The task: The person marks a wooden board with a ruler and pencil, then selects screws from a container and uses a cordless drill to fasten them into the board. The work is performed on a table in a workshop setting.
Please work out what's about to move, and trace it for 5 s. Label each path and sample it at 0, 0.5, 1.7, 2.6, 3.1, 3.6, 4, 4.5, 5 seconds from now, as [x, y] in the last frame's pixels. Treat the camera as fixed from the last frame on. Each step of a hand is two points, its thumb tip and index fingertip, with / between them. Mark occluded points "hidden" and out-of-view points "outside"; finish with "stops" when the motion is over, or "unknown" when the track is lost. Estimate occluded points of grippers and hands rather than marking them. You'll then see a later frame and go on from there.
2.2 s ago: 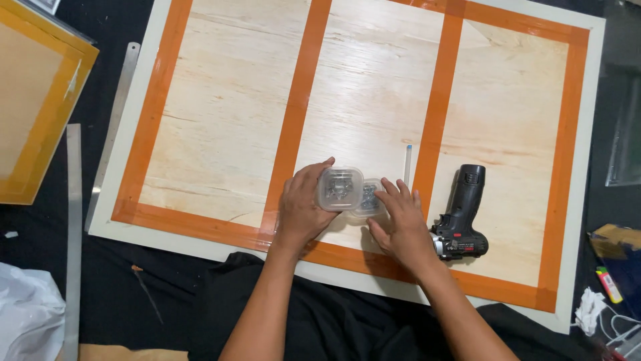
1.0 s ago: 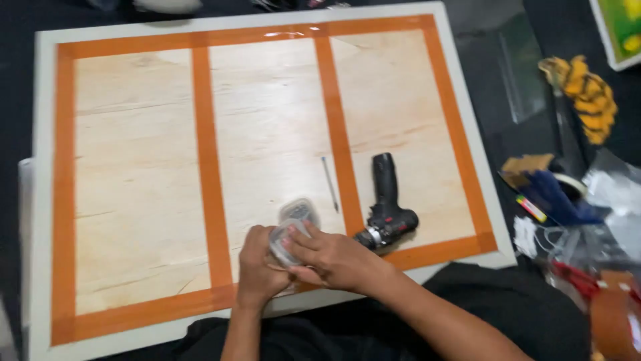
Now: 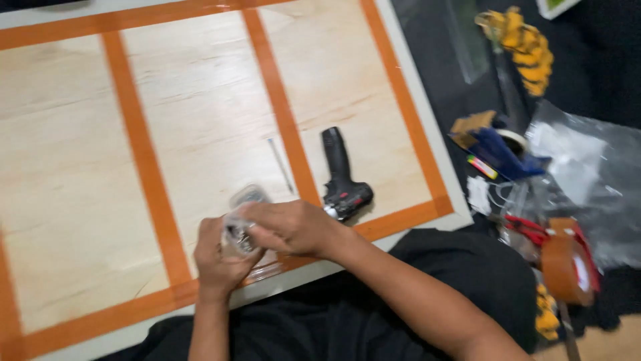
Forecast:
clear plastic tub of metal hangers: [240, 236] [218, 234] [192, 219] [187, 219] [188, 219] [185, 216] [188, 218] [184, 218] [182, 218]
clear plastic tub of screws: [250, 199] [250, 199] [250, 199] [250, 199] [250, 199] [250, 199] [250, 199] [250, 199] [254, 217]
clear square plastic lid: [243, 219] [290, 180] [274, 188] [274, 180] stops
clear square plastic lid: [250, 197] [250, 197] [250, 197] [250, 197] hidden hidden hidden hidden [252, 215]
left hand: [264, 238]/[240, 223] [244, 242]/[205, 216] [215, 231]/[173, 203] [228, 241]/[184, 198] [199, 239]/[173, 202] [194, 239]/[175, 200] [196, 236]/[175, 198] [200, 235]/[167, 197] [246, 250]/[237, 225]
right hand: [254, 234]/[241, 217] [296, 163]/[297, 158] [281, 211]/[276, 199] [270, 224]/[269, 204] [204, 217]/[201, 213] [200, 221]/[201, 222] [214, 208]/[212, 212] [224, 212]/[226, 203] [255, 237]/[258, 195]

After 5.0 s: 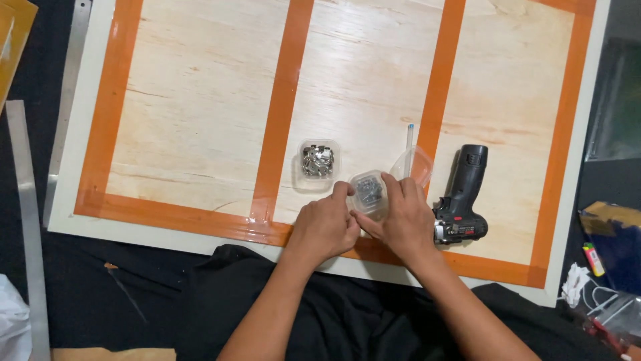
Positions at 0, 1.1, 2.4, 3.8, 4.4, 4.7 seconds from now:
clear plastic tub of screws: [368, 194] [360, 199] [354, 201] [354, 202] [361, 208] [361, 207]
clear square plastic lid: [368, 191] [367, 197] [382, 182] [373, 164] stops
left hand: [350, 223]/[349, 193] [363, 216]/[360, 177] [361, 221]/[357, 177] [345, 225]/[349, 183] [351, 226]/[361, 187] [349, 225]/[358, 185]
right hand: [356, 212]/[384, 174] [365, 220]/[365, 200] [401, 192]/[394, 179] [373, 207]/[360, 196] [360, 201]/[365, 200] [359, 202]/[362, 203]

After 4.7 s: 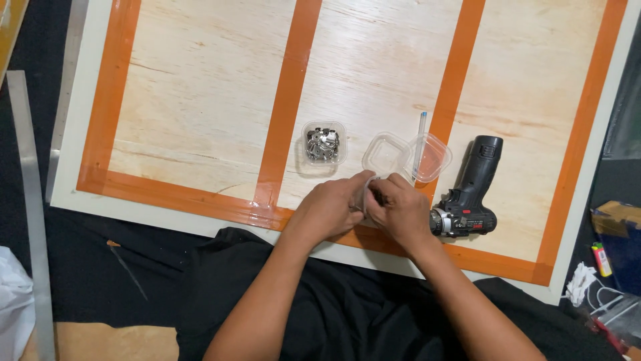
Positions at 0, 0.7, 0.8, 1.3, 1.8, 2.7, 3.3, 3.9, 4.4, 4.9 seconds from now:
left hand: [358, 214]/[369, 173] [359, 219]/[355, 168] [358, 219]/[354, 171] [360, 220]/[354, 174] [363, 222]/[355, 176] stops
right hand: [369, 191]/[372, 192] [399, 198]/[388, 187] [389, 214]/[373, 195] [402, 209]/[384, 194] [395, 212]/[376, 193] [434, 194]/[422, 187] [393, 209]/[375, 209] [400, 209]/[371, 199] [403, 205]/[379, 201] [383, 209]/[374, 205]

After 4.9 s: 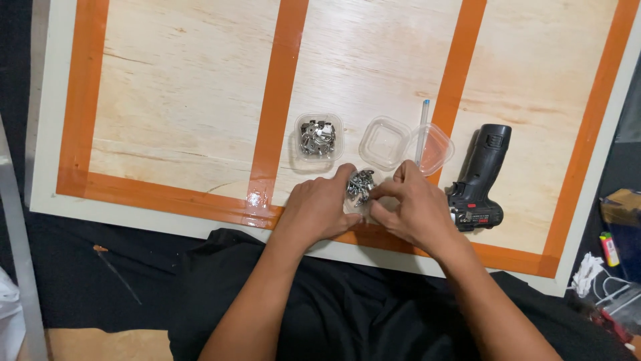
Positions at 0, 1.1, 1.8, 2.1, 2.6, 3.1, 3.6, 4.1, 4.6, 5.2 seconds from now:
clear plastic tub of screws: [362, 189] [360, 183] [370, 187] [373, 186] [359, 176] [355, 175] [350, 175] stops
small silver screw: hidden [382, 189] [397, 183] [404, 181] [414, 177] [394, 172] hidden hidden hidden hidden
left hand: [357, 221]/[350, 174] [352, 217]/[344, 172] [358, 213]/[358, 177] [357, 213]/[360, 178] [352, 209]/[342, 164] [355, 207]/[340, 157] [325, 177]/[326, 161] [318, 166]/[319, 155] [281, 138]/[272, 125] [331, 160]/[304, 121]
right hand: [380, 204]/[371, 199] [385, 192]/[381, 193] [371, 204]/[375, 202] [377, 208]/[377, 204] [411, 187]/[417, 182] [421, 184]/[413, 174] [416, 182]/[401, 168] [404, 185]/[399, 163] [368, 198]/[366, 190] [393, 186]/[373, 172]

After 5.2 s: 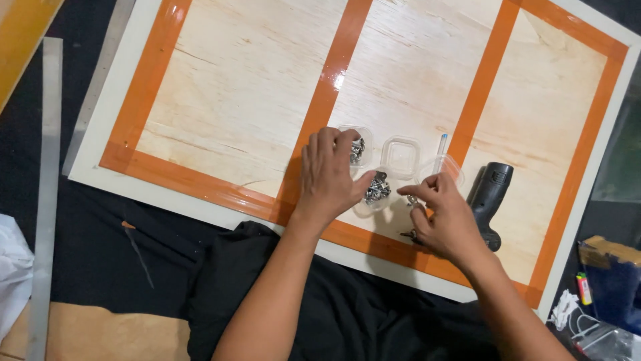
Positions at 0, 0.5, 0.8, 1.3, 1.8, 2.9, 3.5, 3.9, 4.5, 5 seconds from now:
left hand: [370, 174]/[353, 137] [374, 172]/[365, 173] [372, 187]/[357, 204] [368, 195]/[358, 212] [363, 195]/[357, 214] [367, 193]/[357, 210] [362, 190]/[354, 209] [364, 191]/[355, 210] [360, 191]/[354, 211] [367, 199]/[357, 213]
right hand: [418, 205]/[401, 191] [412, 212]/[388, 192] [400, 204]/[396, 200] [377, 202]/[377, 202] [423, 200]/[425, 200] [393, 202]/[394, 204] [384, 198]/[383, 199] [383, 199]/[387, 199] [429, 209]/[413, 195] [456, 184]/[463, 181]

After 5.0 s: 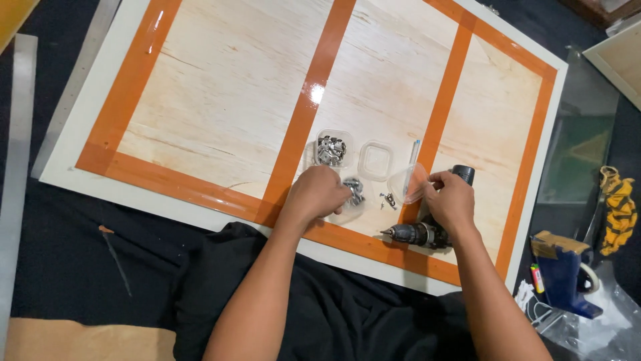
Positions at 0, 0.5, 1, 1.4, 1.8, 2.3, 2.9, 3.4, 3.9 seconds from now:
clear plastic tub of screws: [351, 194] [304, 115] [298, 130] stops
clear square plastic lid: [409, 183] [391, 125] [342, 146] stops
small metal picture hanger: [391, 200] [391, 200] [391, 200] [391, 200] [385, 199] [413, 214] [420, 223] [419, 228] [398, 190]
left hand: [346, 195]/[337, 209] [298, 138]/[306, 153] [305, 133]/[295, 151] [389, 207]/[393, 202] [391, 199]/[393, 195] [424, 213]/[420, 209] [438, 225]/[435, 218] [433, 226]/[429, 223] [408, 194]/[409, 188]
right hand: [424, 184]/[430, 181] [404, 150]/[407, 146] [409, 187]/[405, 173] [474, 241]/[473, 229] [449, 213]/[446, 203] [444, 219]/[443, 205] [445, 219]/[439, 215] [443, 221]/[437, 221] [445, 221]/[442, 213]

